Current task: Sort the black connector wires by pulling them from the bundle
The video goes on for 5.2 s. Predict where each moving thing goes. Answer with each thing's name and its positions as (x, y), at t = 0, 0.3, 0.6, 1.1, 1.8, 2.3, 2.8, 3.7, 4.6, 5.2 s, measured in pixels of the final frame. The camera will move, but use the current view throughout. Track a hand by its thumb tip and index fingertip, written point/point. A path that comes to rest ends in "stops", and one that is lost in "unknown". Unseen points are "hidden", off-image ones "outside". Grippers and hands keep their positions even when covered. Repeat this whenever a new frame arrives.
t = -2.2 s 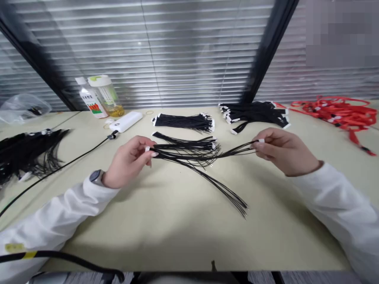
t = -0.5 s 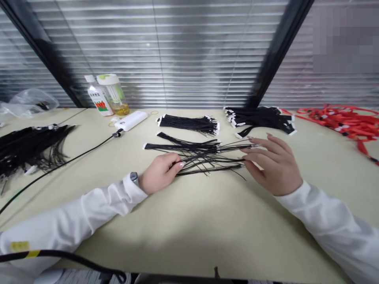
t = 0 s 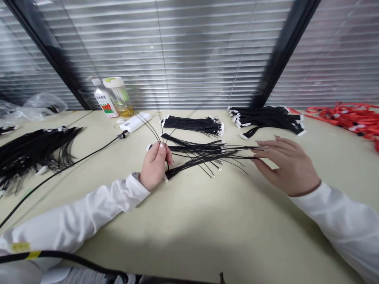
black wire harness with white connectors: (204, 158) (204, 158) (210, 157) (215, 161) (210, 156) (211, 163) (215, 160) (225, 190) (219, 184) (212, 176)
left hand: (165, 143)/(168, 155) (173, 147)/(169, 158) (183, 160)/(187, 154) (190, 174)/(180, 182) (183, 158)/(180, 161) (180, 156)/(182, 161) (190, 162)/(191, 168) (203, 176)/(205, 183) (184, 191)/(183, 177) (174, 163)/(168, 177)
right hand: (256, 159)/(254, 159) (258, 157)/(254, 157) (256, 159)/(249, 150) (242, 164)/(250, 135) (294, 141)/(290, 133) (290, 138)/(280, 133) (270, 150)/(284, 147) (262, 201)/(272, 134) (279, 143)/(277, 139) (262, 159)/(261, 153)

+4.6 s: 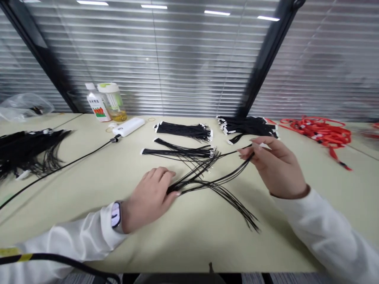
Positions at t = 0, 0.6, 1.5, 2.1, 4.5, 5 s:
black wire harness with white connectors: (208, 183) (202, 177) (210, 176) (209, 167) (188, 178) (192, 179)
left hand: (176, 191)/(176, 179) (168, 165)/(162, 179) (173, 174)/(174, 175) (171, 180)/(176, 180) unknown
right hand: (255, 146)/(254, 144) (245, 161)/(244, 156) (249, 179)/(254, 185) (250, 152)/(253, 144) (137, 238)/(125, 215) (139, 220)/(135, 214)

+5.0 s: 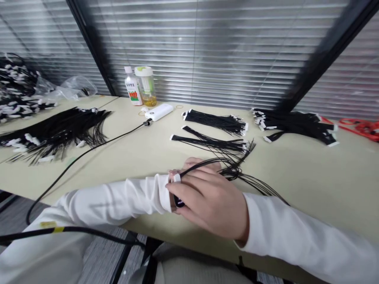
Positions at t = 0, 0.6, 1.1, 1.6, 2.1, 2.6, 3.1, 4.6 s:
black wire harness with white connectors: (232, 171) (239, 161) (232, 150) (241, 156) (237, 174) (232, 186) (233, 181) (234, 195)
right hand: (177, 200)/(172, 193) (273, 100)/(267, 94) (305, 82)/(294, 87) (306, 91)/(286, 96) (231, 133)/(227, 140) (209, 154)/(202, 153) (232, 152)/(237, 146) unknown

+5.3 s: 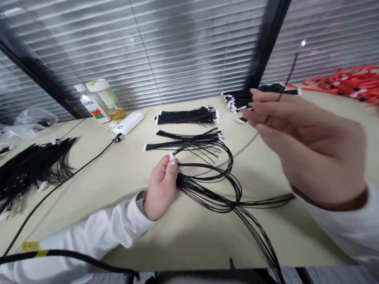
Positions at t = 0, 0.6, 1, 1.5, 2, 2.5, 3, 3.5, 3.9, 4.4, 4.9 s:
black wire harness with white connectors: (214, 193) (220, 204) (223, 209) (224, 211) (217, 189) (221, 196) (221, 199) (217, 191) (220, 196) (222, 203) (222, 203)
left hand: (174, 159)/(179, 169) (181, 166)/(187, 180) (189, 170)/(190, 186) (194, 171)/(191, 186) (176, 161)/(182, 171) (182, 172)/(188, 180) (183, 169)/(186, 180) (185, 158)/(187, 172) (187, 164)/(189, 178) (191, 172)/(191, 184) (192, 173)/(190, 185)
right hand: (265, 128)/(253, 115) (209, 166)/(208, 173) (206, 170)/(205, 176) (203, 170)/(204, 174) (218, 179)/(237, 192) (203, 187)/(213, 195) (210, 179)/(223, 191) (281, 111)/(269, 103) (220, 160)/(220, 170) (212, 166)/(213, 177) (215, 169)/(217, 180)

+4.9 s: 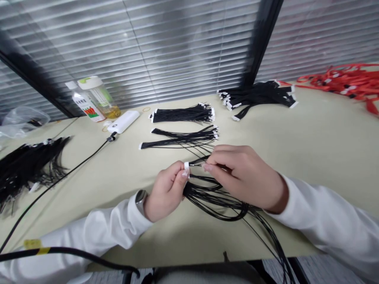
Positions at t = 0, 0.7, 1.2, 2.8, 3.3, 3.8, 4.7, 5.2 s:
black wire harness with white connectors: (217, 199) (217, 200) (219, 200) (210, 184) (211, 191) (215, 199) (212, 187) (215, 195)
left hand: (187, 170)/(186, 182) (188, 172)/(186, 184) (188, 173)/(187, 186) (174, 156)/(178, 169) (171, 164)/(178, 171) (175, 178)/(181, 178) (177, 157)/(180, 170) (181, 163)/(184, 177)
right hand: (209, 165)/(212, 177) (209, 167)/(214, 179) (210, 168)/(218, 181) (215, 162)/(206, 159) (208, 181)/(202, 187) unknown

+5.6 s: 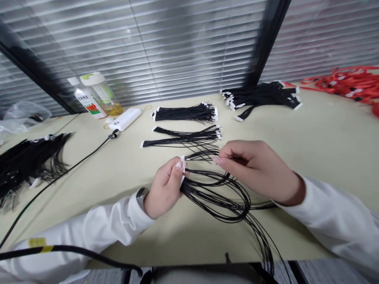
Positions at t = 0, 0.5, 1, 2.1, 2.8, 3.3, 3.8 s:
black wire harness with white connectors: (217, 196) (218, 197) (219, 201) (220, 198) (225, 203) (224, 205) (226, 206)
left hand: (180, 163)/(185, 175) (183, 164)/(186, 178) (187, 168)/(188, 182) (184, 167)/(186, 177) (191, 172)/(189, 184) stops
right hand: (217, 159)/(227, 171) (216, 162)/(226, 172) (213, 167)/(215, 174) (200, 184)/(213, 196) (204, 190)/(221, 196) (204, 190)/(218, 197) (204, 191)/(213, 200)

